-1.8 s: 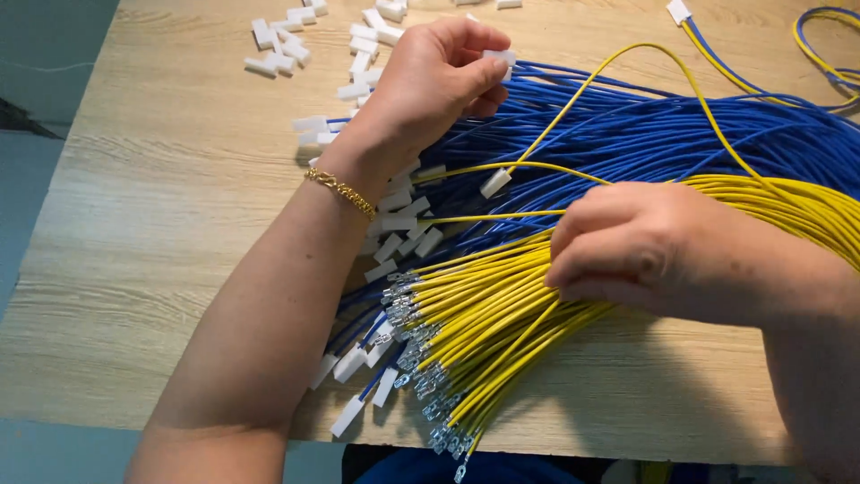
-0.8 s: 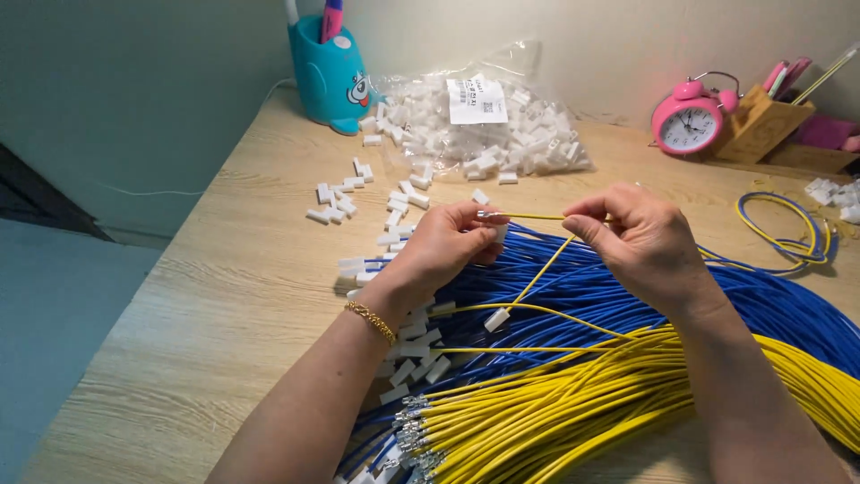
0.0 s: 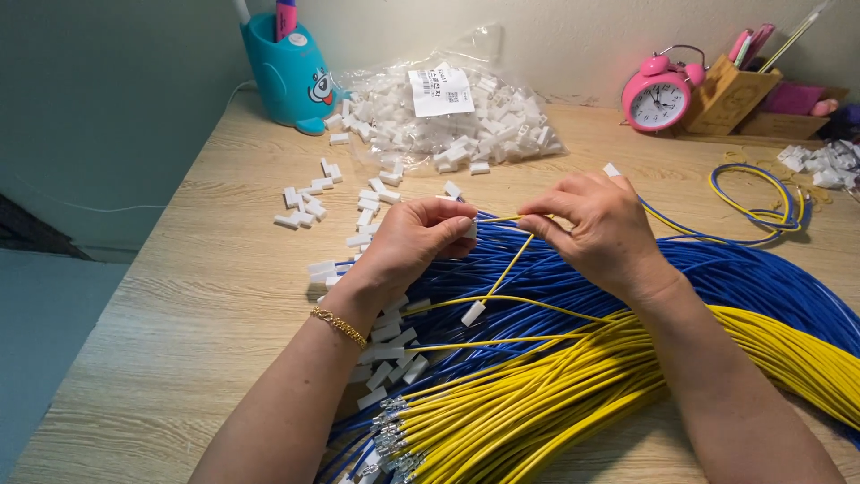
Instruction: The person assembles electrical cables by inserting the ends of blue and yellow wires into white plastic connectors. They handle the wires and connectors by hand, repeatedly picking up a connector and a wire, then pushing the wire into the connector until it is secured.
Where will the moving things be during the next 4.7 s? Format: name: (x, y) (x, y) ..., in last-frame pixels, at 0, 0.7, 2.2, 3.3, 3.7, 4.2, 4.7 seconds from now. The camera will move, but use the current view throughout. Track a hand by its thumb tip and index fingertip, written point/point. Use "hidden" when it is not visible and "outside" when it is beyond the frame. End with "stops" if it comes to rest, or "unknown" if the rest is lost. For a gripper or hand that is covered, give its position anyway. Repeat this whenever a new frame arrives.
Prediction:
white connector on a blue wire: (468, 229) (459, 215) (465, 220) (468, 223) (471, 221) (493, 216) (493, 216)
yellow wire with metal terminal: (524, 218) (519, 215) (644, 215) (646, 214) (641, 214) (639, 188) (639, 188)
left hand: (472, 222)/(477, 208) (450, 213)/(464, 198) (460, 223)/(469, 191) (464, 224)/(473, 202) stops
right hand: (522, 216)/(522, 214) (514, 216)/(519, 213) (518, 221)/(523, 221) (504, 219)/(511, 223) (500, 217)/(505, 220) (563, 197)/(559, 159) (500, 373)/(526, 381)

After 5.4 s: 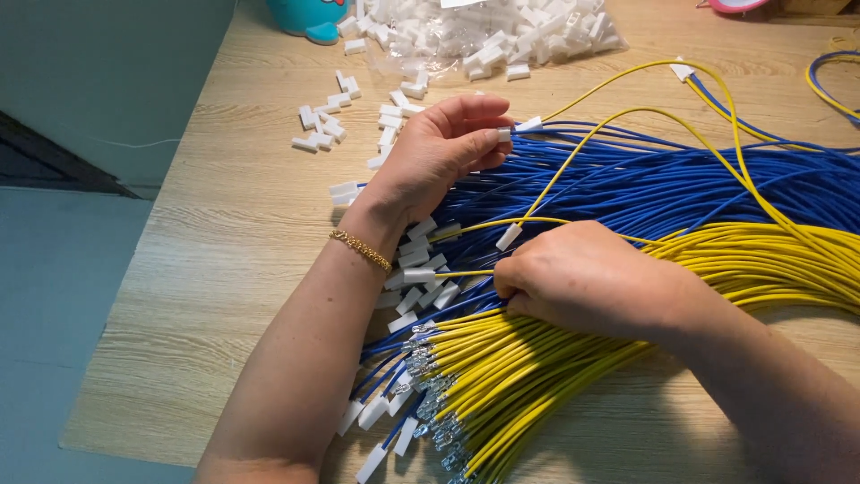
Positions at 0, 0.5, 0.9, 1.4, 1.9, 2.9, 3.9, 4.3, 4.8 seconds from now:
white connector on a blue wire: (528, 126) (528, 126) (528, 126) (528, 126) (528, 126) (528, 126) (528, 126) (528, 126) outside
yellow wire with metal terminal: (709, 73) (709, 73) (709, 73) (709, 73) (709, 73) (709, 73) (709, 73) (603, 101) (772, 48)
white connector on a blue wire: (503, 134) (499, 136) (494, 136) (494, 137) (494, 138) (496, 145) (504, 99) (496, 79) outside
yellow wire with metal terminal: (508, 301) (526, 228) (595, 120) (576, 122) (572, 127) (531, 151) (621, 58) (607, 75) outside
blue and yellow cable with white connector: (658, 112) (658, 112) (658, 112) (658, 112) (658, 112) (658, 112) (699, 72) (646, 108) (762, 34)
left hand: (499, 137)/(508, 108) (497, 135)/(504, 101) (488, 137)/(500, 103) (484, 136)/(495, 103) (484, 139)/(494, 103) (509, 155)/(509, 110) (486, 129)/(487, 83) (483, 126)/(481, 81) (484, 125)/(478, 84)
right hand: (511, 306)/(521, 303) (544, 232)/(524, 233) (590, 121)/(589, 119) (575, 125)/(573, 120) (569, 129)/(572, 123) (523, 147)/(528, 152) (652, 60)/(654, 57) (601, 118)/(615, 101) outside

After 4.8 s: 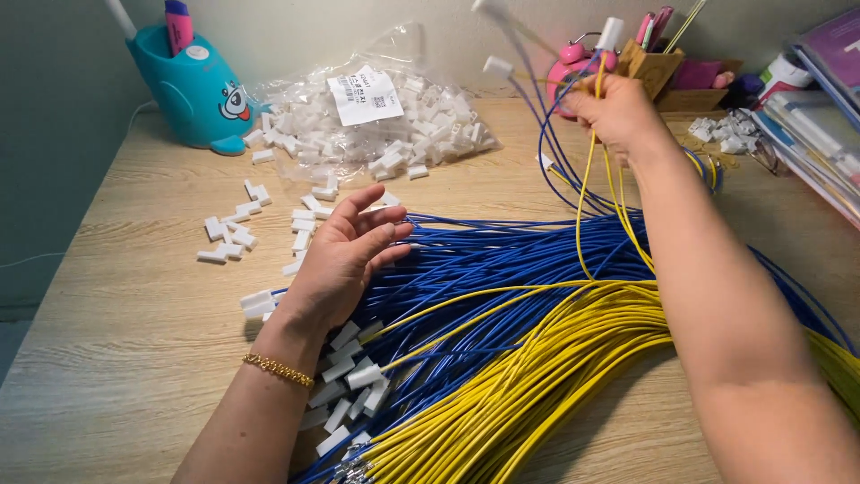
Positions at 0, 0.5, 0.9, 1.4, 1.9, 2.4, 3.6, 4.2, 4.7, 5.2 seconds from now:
blue and yellow cable with white connector: (591, 148) (555, 186) (544, 232) (544, 232) (544, 232) hidden hidden hidden hidden hidden
blue and yellow cable with white connector: (511, 288) (511, 288) (511, 288) (528, 265) (545, 243) (565, 145) hidden hidden hidden hidden
blue and yellow cable with white connector: (497, 309) (497, 309) (497, 309) (424, 348) (557, 244) (569, 152) hidden hidden hidden hidden
bundle of blue wires with connectors: (558, 255) (558, 255) (558, 255) (558, 255) (558, 255) (558, 255) (479, 280) (488, 279) (537, 310) (537, 310)
left hand: (396, 227)/(386, 189) (392, 224)/(387, 187) (385, 223)/(375, 185) (373, 209)/(347, 165) (361, 208)/(349, 169) (383, 225)/(376, 189) (300, 269)/(290, 221) outside/(275, 465) (348, 248)/(334, 193) (443, 251)/(428, 221)
right hand: (563, 99)/(569, 97) (526, 148)/(546, 128) (499, 172)/(489, 158) (439, 349)/(422, 314) (509, 209)/(504, 191) (546, 130)/(555, 127) (470, 232)/(471, 231) (476, 237)/(476, 243) (509, 350)/(493, 344) (505, 471)/(492, 444)

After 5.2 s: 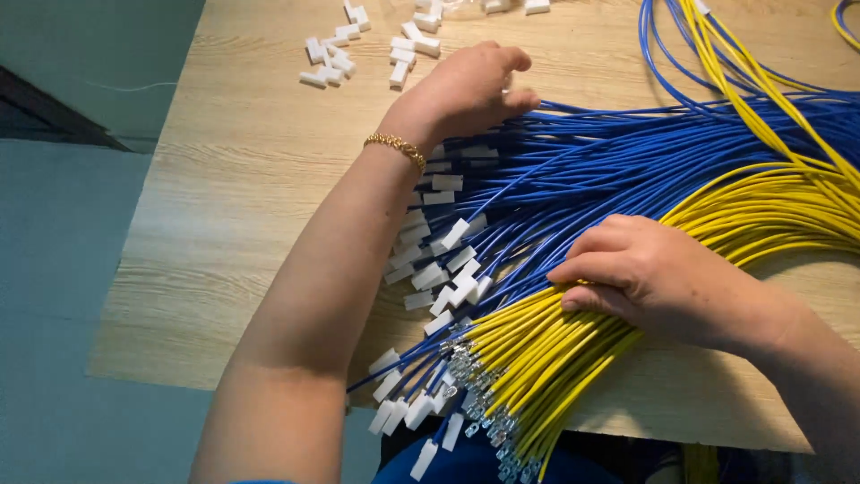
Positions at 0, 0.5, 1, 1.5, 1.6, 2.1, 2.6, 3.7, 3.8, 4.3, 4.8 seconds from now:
small bunch of yellow wires: (591, 285) (654, 208) (603, 52) (622, 120) (633, 126) (627, 122) (633, 126) (619, 128) (632, 122) (694, 108) (719, 109)
white connector on a blue wire: hidden hidden hidden hidden hidden hidden hidden (466, 81) (475, 45) (536, 9) outside
left hand: (535, 97)/(522, 62) (503, 73)/(492, 79) outside outside outside (480, 73)/(494, 62) (489, 138)/(493, 127) (464, 86)/(473, 79) (474, 58)/(483, 45) (532, 10)/outside (529, 7)/outside
right hand: (561, 303)/(552, 282) (602, 229)/(608, 230) (541, 38)/(540, 64) (531, 5)/(536, 35) outside/(545, 32) outside/(570, 7) outside outside/(575, 23) outside/(582, 17) outside/(620, 6) outside/(647, 2)

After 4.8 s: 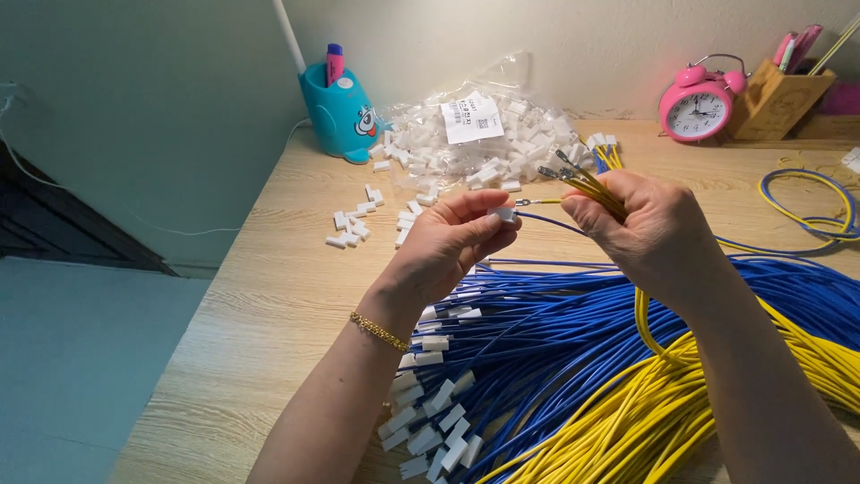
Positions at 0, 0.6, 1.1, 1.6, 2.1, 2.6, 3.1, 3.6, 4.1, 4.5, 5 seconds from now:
small bunch of yellow wires: (641, 298) (640, 308) (629, 315) (626, 314) (616, 271) (610, 285) (603, 305) (600, 304) (618, 294) stops
white connector on a blue wire: (504, 212) (506, 215) (505, 216) (511, 212) (499, 210) (490, 208) (488, 204) (486, 200) stops
left hand: (496, 219)/(507, 196) (499, 219)/(510, 194) (498, 216)/(506, 191) (504, 218)/(508, 190) (495, 259)/(488, 246) (495, 232)/(495, 220) (501, 226)/(508, 214) (500, 225)/(506, 207) (490, 221)/(499, 205) stops
right hand: (570, 205)/(577, 222) (557, 219)/(561, 221) (533, 219)/(543, 225) (540, 206)/(547, 210) (576, 181)/(580, 186) (566, 163)/(556, 179) (523, 220)/(524, 224) (522, 220)/(528, 229) (541, 211)/(546, 213) (531, 223)/(534, 224) (532, 224)/(535, 224)

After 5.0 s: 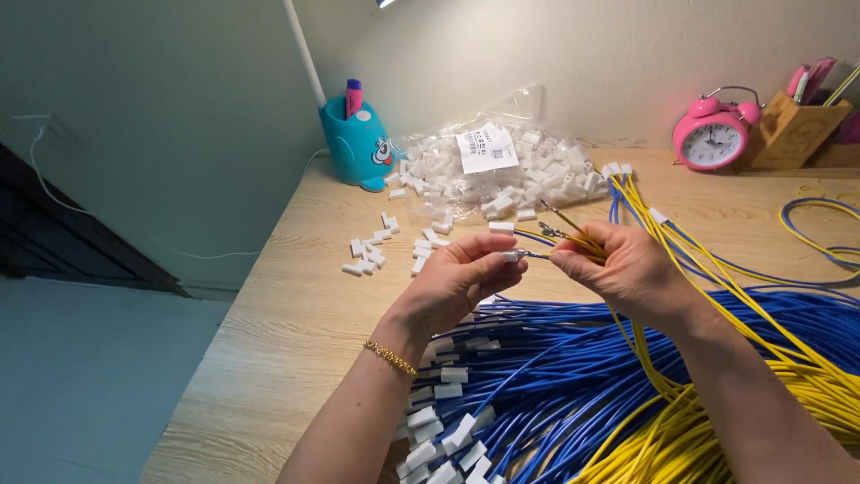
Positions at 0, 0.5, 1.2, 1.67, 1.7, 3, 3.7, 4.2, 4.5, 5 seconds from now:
small bunch of yellow wires: (638, 331) (641, 334) (641, 335) (639, 343) (639, 344) (623, 337) (612, 344) (632, 364) (634, 364) (645, 379)
white connector on a blue wire: hidden hidden hidden hidden hidden (493, 265) (508, 269) (502, 265) (506, 266) (511, 267)
left hand: (505, 257)/(515, 238) (504, 259)/(516, 241) (505, 261)/(515, 238) (520, 267)/(524, 239) (520, 267)/(524, 240) (488, 265)/(495, 257) (510, 263)/(510, 254) (495, 261)/(505, 250) (496, 262)/(506, 250) (502, 264)/(510, 252)
right hand: (549, 257)/(553, 257) (554, 261)/(555, 262) (555, 263)/(555, 261) (544, 265)/(545, 266) (543, 265)/(544, 265) (558, 229)/(549, 244) (536, 261)/(540, 274) (539, 276)/(540, 284) (543, 276)/(540, 283) (533, 278)/(537, 283)

